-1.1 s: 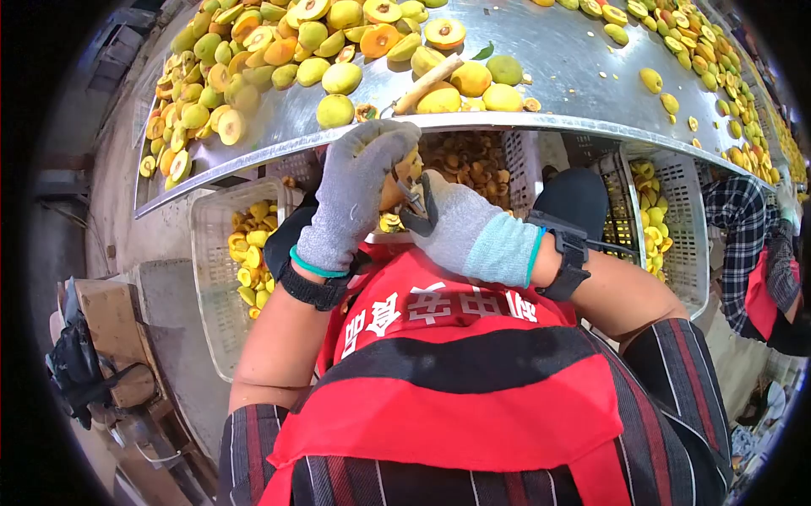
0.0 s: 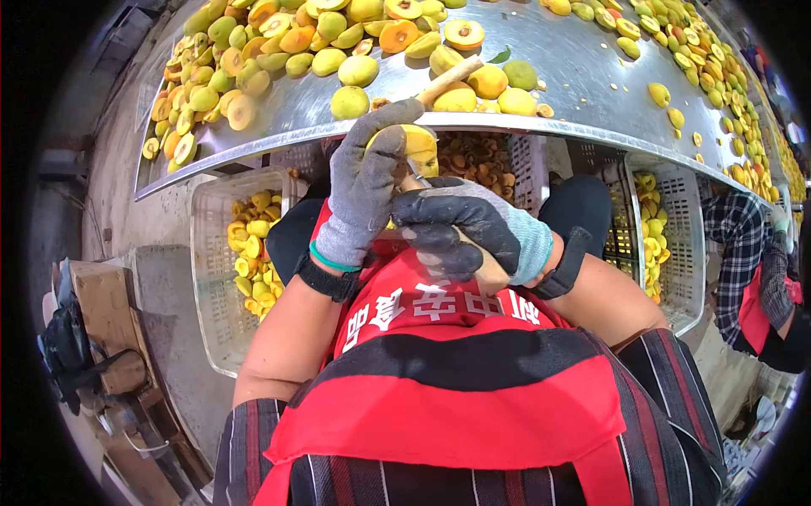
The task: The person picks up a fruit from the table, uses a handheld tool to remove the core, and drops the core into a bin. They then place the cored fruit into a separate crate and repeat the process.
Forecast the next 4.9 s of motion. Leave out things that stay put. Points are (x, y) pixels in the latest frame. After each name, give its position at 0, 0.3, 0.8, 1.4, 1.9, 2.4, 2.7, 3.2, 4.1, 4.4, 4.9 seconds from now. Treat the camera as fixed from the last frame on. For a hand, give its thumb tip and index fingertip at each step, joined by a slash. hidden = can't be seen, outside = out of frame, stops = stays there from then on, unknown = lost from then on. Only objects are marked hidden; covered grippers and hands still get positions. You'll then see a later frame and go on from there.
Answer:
wooden-handled coring tool: (459, 240) (455, 246) (480, 209) (479, 218) (426, 161) (422, 174) (427, 185) (422, 201) (427, 204) (423, 206) (457, 248)
yellow peach half: (411, 152) (389, 143) (319, 159) hidden hidden hidden hidden hidden hidden hidden hidden
yellow peach half: (350, 102) (350, 102) (350, 102) (360, 92) (369, 137) (389, 151) (384, 148) (393, 161) (417, 167) (421, 178) (425, 173)
left hand: (399, 131)/(413, 115) (363, 130)/(400, 116) (269, 148)/(317, 130) (373, 102)/(342, 89) (324, 110)/(390, 94) (360, 130)/(391, 106) (377, 144)/(385, 104) (388, 145)/(407, 130) (412, 142)/(434, 140) (418, 147)/(442, 155) (427, 142)/(447, 147)
right hand: (407, 205)/(416, 221) (410, 213)/(396, 228) (476, 151)/(462, 193) (479, 168)/(462, 216) (417, 205)/(419, 182) (404, 195)/(414, 196) (402, 179)/(416, 210) (404, 225)/(406, 236) (407, 233)/(404, 222) (410, 224)/(412, 212) (405, 223)/(420, 244)

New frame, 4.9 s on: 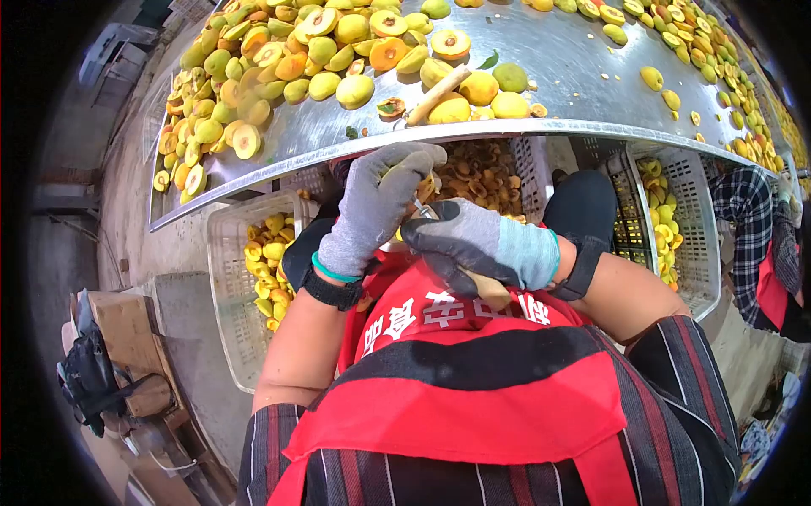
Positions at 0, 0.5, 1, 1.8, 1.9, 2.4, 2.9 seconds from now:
wooden-handled coring tool: (459, 256) (462, 250) (496, 218) (494, 216) (493, 215) (429, 179) (423, 200)
yellow peach half: (421, 187) (416, 184) (338, 174) hidden hidden hidden hidden
yellow peach half: (355, 90) (355, 90) (355, 90) (364, 91) (347, 84) (396, 165) (407, 175)
left hand: (420, 157)/(441, 160) (388, 145)/(443, 148) (298, 156)/(345, 137) (361, 99)/(349, 77) (351, 86)/(349, 76) (342, 148)/(403, 131) (375, 158)/(397, 134)
right hand: (407, 236)/(423, 255) (420, 213)/(429, 241) (479, 170)/(469, 197) (477, 182)/(472, 208) (473, 184)/(468, 207) (424, 220)/(426, 203) (415, 226)/(419, 219)

